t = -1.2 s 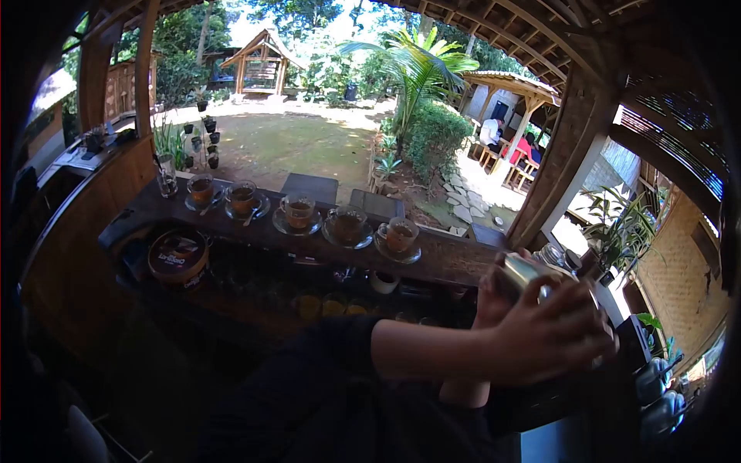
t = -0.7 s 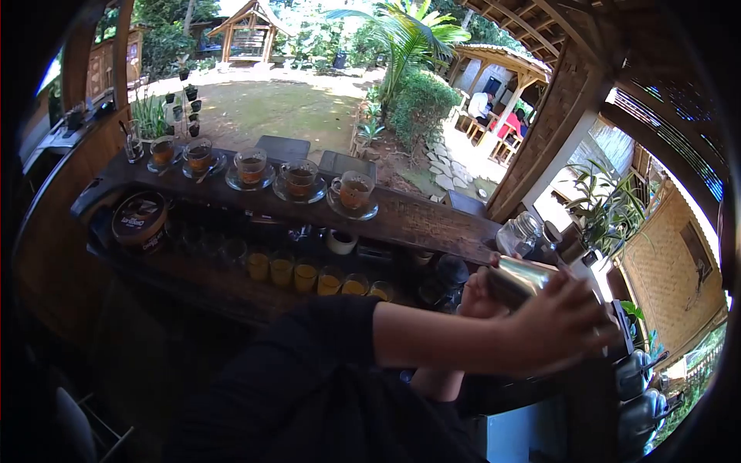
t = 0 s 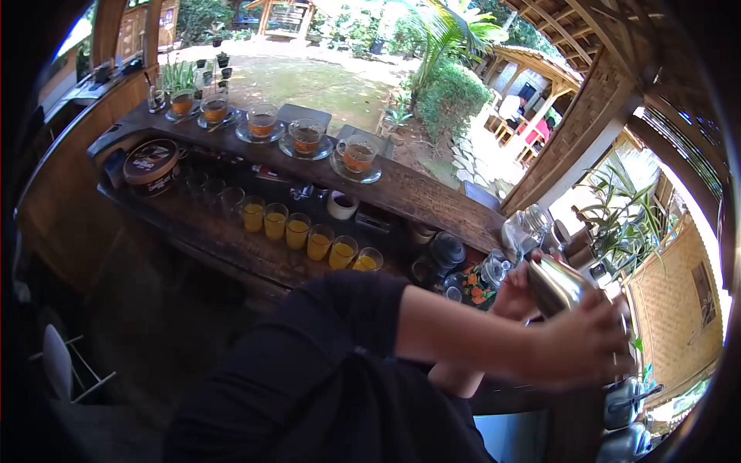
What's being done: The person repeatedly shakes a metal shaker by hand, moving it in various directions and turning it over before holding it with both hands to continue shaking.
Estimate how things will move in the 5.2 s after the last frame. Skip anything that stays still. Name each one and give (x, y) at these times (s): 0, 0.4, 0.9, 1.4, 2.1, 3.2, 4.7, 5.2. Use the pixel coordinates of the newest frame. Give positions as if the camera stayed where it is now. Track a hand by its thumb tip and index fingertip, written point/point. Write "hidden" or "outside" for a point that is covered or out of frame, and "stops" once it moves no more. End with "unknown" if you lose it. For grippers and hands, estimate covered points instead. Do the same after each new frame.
stainless steel cocktail shaker: (567, 299) (562, 292) (522, 243) (496, 234) (195, 133) (174, 131) (561, 354) (556, 328)
left hand: (599, 383)/(621, 375) (584, 391)/(614, 376) (574, 327)/(611, 299) (521, 382)/(560, 342) (173, 168)/(123, 161) (154, 102)/(179, 77) (569, 289)/(571, 288) (542, 285)/(545, 286)
right hand: (560, 282)/(557, 251) (589, 327)/(593, 296) (562, 287)/(561, 257) (499, 215)/(497, 185) (254, 106)/(234, 104) (187, 187)/(193, 133) (552, 439)/(564, 424) (591, 383)/(596, 363)

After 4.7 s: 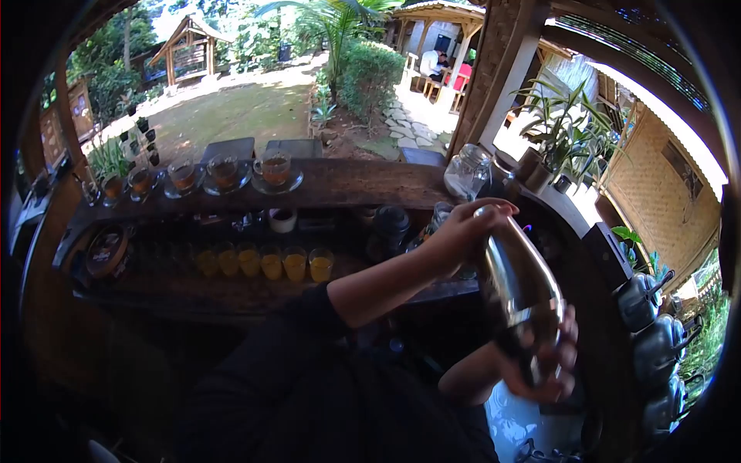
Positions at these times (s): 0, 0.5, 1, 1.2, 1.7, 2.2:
stainless steel cocktail shaker: (520, 289) (507, 262) (479, 260) (470, 296) (354, 169) (163, 181)
left hand: (503, 217)/(511, 214) (474, 223)/(483, 222) (432, 209)/(447, 217) (422, 179)/(457, 170) (337, 143)/(368, 157) (181, 182)/(192, 175)
right hand: (545, 384)/(553, 365) (568, 310)/(571, 284) (537, 274)/(552, 251) (477, 270)/(521, 238) (339, 150)/(370, 131) (129, 190)/(128, 178)

